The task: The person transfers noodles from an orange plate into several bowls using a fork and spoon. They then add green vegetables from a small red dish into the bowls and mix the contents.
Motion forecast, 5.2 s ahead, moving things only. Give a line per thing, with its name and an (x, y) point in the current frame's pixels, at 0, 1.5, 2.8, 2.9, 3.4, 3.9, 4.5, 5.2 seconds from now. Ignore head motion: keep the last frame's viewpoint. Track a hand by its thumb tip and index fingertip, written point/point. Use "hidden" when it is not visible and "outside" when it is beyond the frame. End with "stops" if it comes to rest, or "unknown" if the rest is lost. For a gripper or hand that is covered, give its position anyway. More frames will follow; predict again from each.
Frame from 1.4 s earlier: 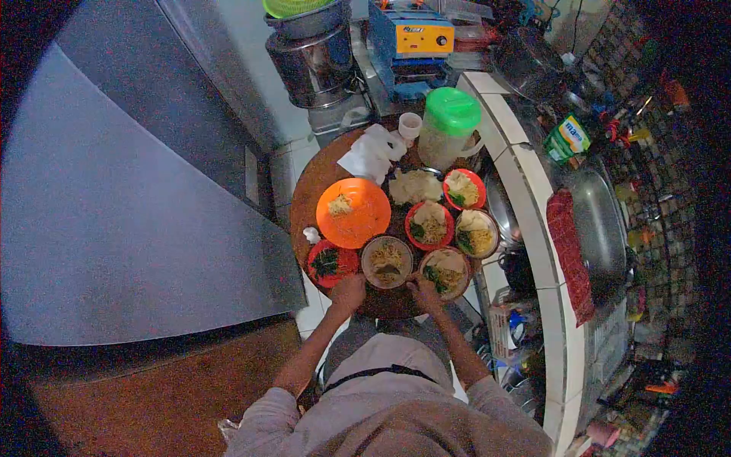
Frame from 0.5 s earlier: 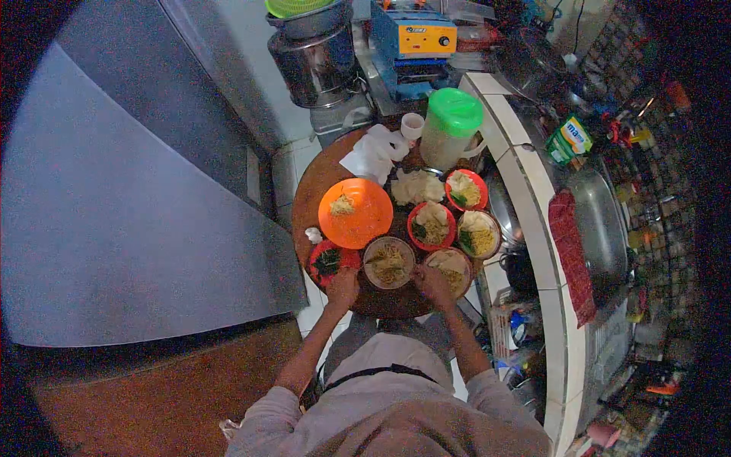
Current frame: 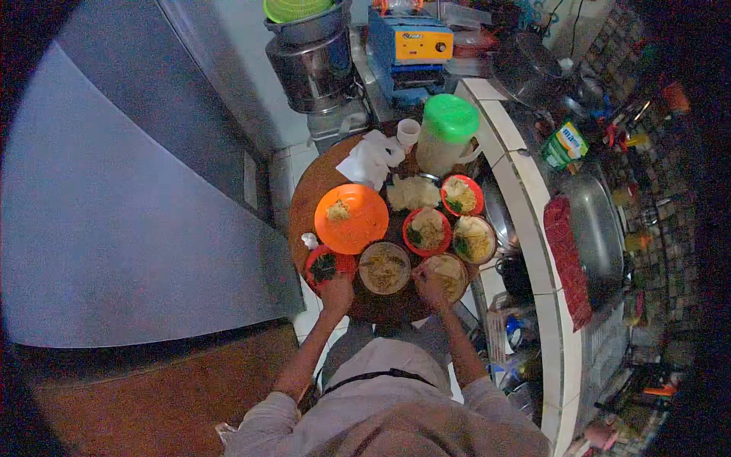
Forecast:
metal fork: (361, 266) (316, 216) (321, 203) (329, 205) (333, 223) (357, 263) (362, 272) (364, 267)
metal spoon: (402, 268) (365, 215) (367, 215) (369, 214) (377, 224) (396, 266) (400, 265) (393, 272)
clump of yellow noodles: (337, 213) (337, 213) (345, 204) (349, 206) (354, 217) (380, 266) hidden hidden
left hand: (348, 283)/(346, 280) (308, 230)/(308, 230) (311, 218)/(310, 214) (317, 222)/(316, 218) (326, 235)/(325, 231) (347, 273)/(345, 268) (353, 278)/(351, 274) (355, 275)/(350, 271)
right hand: (415, 276)/(417, 276) (377, 222)/(378, 216) (381, 220)/(380, 217) (383, 218)/(382, 214) (391, 225)/(388, 223) (401, 275)/(398, 270) (415, 272)/(413, 262) (398, 279)/(402, 274)

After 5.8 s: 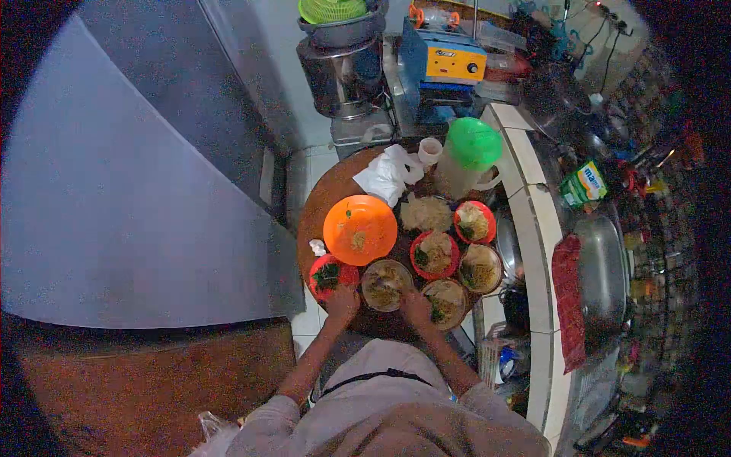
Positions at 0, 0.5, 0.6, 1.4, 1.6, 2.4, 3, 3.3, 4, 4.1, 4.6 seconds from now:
metal spoon: (397, 289) (393, 287) (391, 287) (393, 290) (396, 292) (395, 291) (397, 294) (403, 294) (410, 299) (406, 295) (405, 285)
right hand: (402, 299)/(403, 292) (402, 300)/(406, 294) (401, 300)/(405, 296) (405, 300)/(405, 296) (408, 304)/(407, 297) (406, 302)/(406, 291) (406, 303)/(409, 302) (409, 300)/(413, 298) (420, 305)/(421, 297) (414, 304)/(414, 296) (413, 293)/(414, 286)

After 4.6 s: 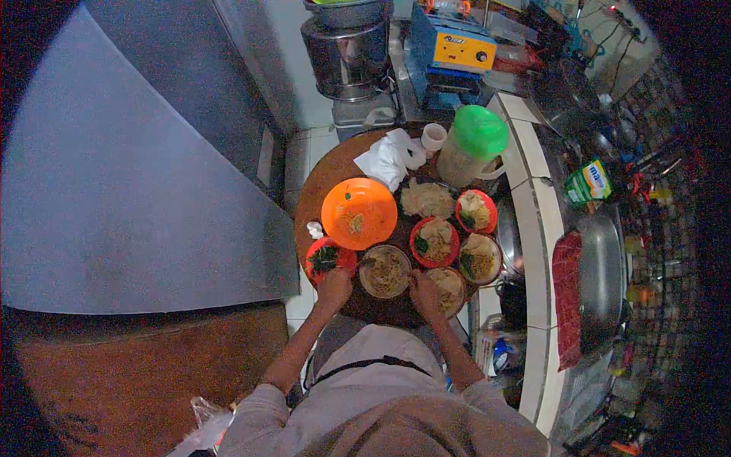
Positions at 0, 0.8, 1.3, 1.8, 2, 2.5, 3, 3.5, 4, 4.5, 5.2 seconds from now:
metal fork: (361, 266) (363, 266) (370, 265) (360, 267) (359, 265) (364, 266) (362, 268) (368, 280) (363, 276) (361, 268) (372, 277)
metal spoon: (403, 272) (404, 271) (407, 269) (394, 276) (398, 276) (393, 283) (390, 272) (393, 285) (400, 290) (395, 290) (407, 275)
left hand: (346, 278)/(344, 280) (354, 280)/(351, 282) (362, 276)/(361, 277) (346, 275)/(344, 276) (345, 276)/(343, 275) (352, 276)/(350, 278) (348, 280)/(348, 277) (359, 290)/(357, 288) (354, 286)/(354, 284) (348, 281)/(348, 276) (361, 290)/(361, 285)
right hand: (411, 281)/(412, 273) (411, 275)/(411, 270) (413, 276)/(416, 268) (400, 282)/(404, 279) (408, 278)/(409, 273) (403, 283)/(413, 285) (400, 277)/(407, 276) (403, 283)/(409, 285) (413, 298)/(418, 296) (403, 295)/(412, 298) (418, 275)/(429, 274)

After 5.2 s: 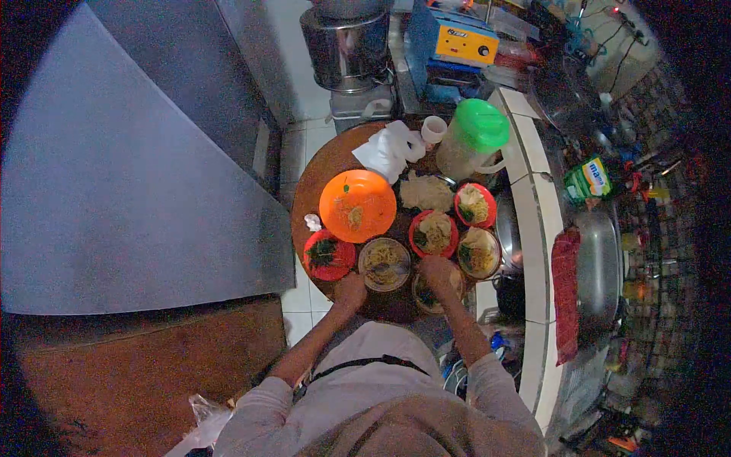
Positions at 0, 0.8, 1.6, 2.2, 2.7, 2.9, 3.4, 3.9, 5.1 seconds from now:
metal fork: (371, 271) (367, 270) (357, 262) (357, 259) (357, 255) (355, 257) (345, 255) (339, 240) (333, 205)
metal spoon: (407, 268) (405, 266) (395, 260) (397, 262) (389, 265) (388, 265) (393, 276) (386, 244) (374, 218)
left hand: (360, 283)/(360, 279) (356, 282)/(357, 279) (343, 274)/(344, 270) (346, 268)/(347, 266) (345, 267)/(347, 262) (344, 268)/(345, 263) (336, 269)/(338, 261) (327, 255)/(328, 252) (318, 224)/(321, 211)
right hand: (418, 268)/(428, 268) (422, 262)/(425, 260) (404, 269)/(407, 264) (412, 264)/(415, 261) (400, 272)/(403, 259) (396, 271)/(404, 259) (403, 279)/(409, 281) (402, 257)/(404, 251) (385, 224)/(386, 232)

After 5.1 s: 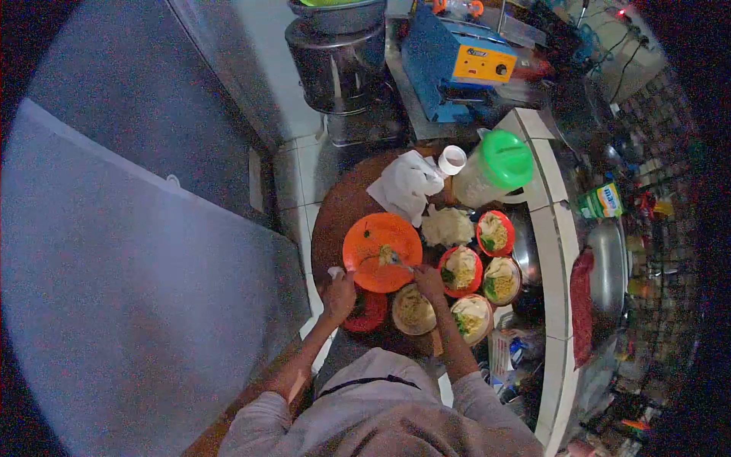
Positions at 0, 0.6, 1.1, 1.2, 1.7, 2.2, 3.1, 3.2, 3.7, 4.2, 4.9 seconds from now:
metal fork: (362, 263) (407, 320) (407, 333) (405, 334) (396, 327) (394, 324) (401, 319) stops
metal spoon: (401, 264) (437, 305) (434, 310) (430, 307) (435, 309) (429, 303) (429, 308) (430, 309) (434, 314) (437, 313) (426, 319)
small clump of yellow noodles: (386, 255) (421, 306) hidden hidden hidden hidden hidden hidden hidden hidden hidden
left hand: (350, 285)/(351, 271) (402, 331)/(398, 325) (409, 353)/(397, 343) (407, 355)/(396, 344) (391, 345)/(387, 339) (390, 340)/(386, 334) (397, 335)/(393, 321) (397, 335)/(393, 326) stops
right hand: (415, 270)/(415, 276) (453, 309)/(453, 310) (441, 318)/(438, 309) (437, 316)/(436, 304) (443, 316)/(440, 306) (435, 311)/(433, 303) (441, 320)/(437, 310) (443, 319)/(438, 310) (446, 322)/(442, 310) (445, 317)/(444, 312) (440, 330)/(432, 318)

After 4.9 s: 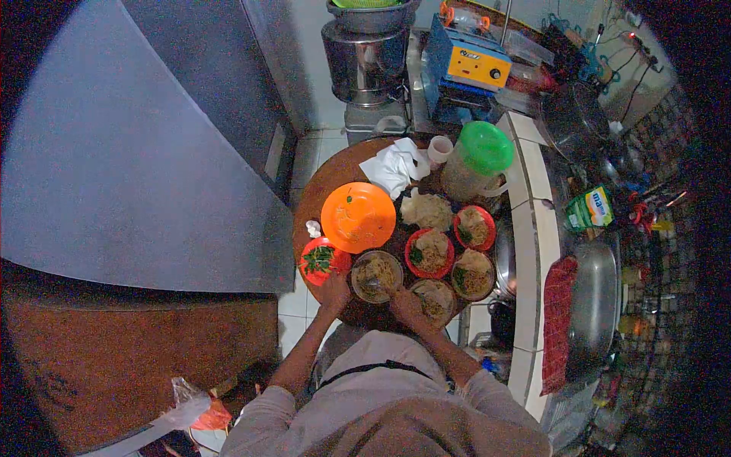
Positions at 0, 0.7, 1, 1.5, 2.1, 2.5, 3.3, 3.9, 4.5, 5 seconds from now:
metal fork: (354, 268) (355, 270) (357, 269) (355, 267) (353, 267) (353, 267) (352, 271) (351, 266) (342, 257) (331, 235)
metal spoon: (383, 287) (391, 281) (390, 285) (396, 277) (393, 280) (382, 285) (399, 276) (385, 286) (393, 254) (380, 205)
left hand: (346, 279)/(344, 276) (345, 281)/(345, 274) (347, 280)/(346, 274) (346, 278)/(347, 268) (341, 284)/(339, 276) (342, 280)/(342, 274) (345, 282)/(339, 273) (340, 283)/(339, 278) (339, 275)/(335, 266) (324, 252)/(323, 243)
right hand: (394, 301)/(389, 289) (402, 295)/(399, 281) (403, 311)/(398, 299) (407, 286)/(406, 281) (400, 285)/(399, 278) (391, 297)/(389, 285) (405, 282)/(409, 279) (395, 290)/(396, 288) (404, 263)/(406, 260) (397, 223)/(396, 214)

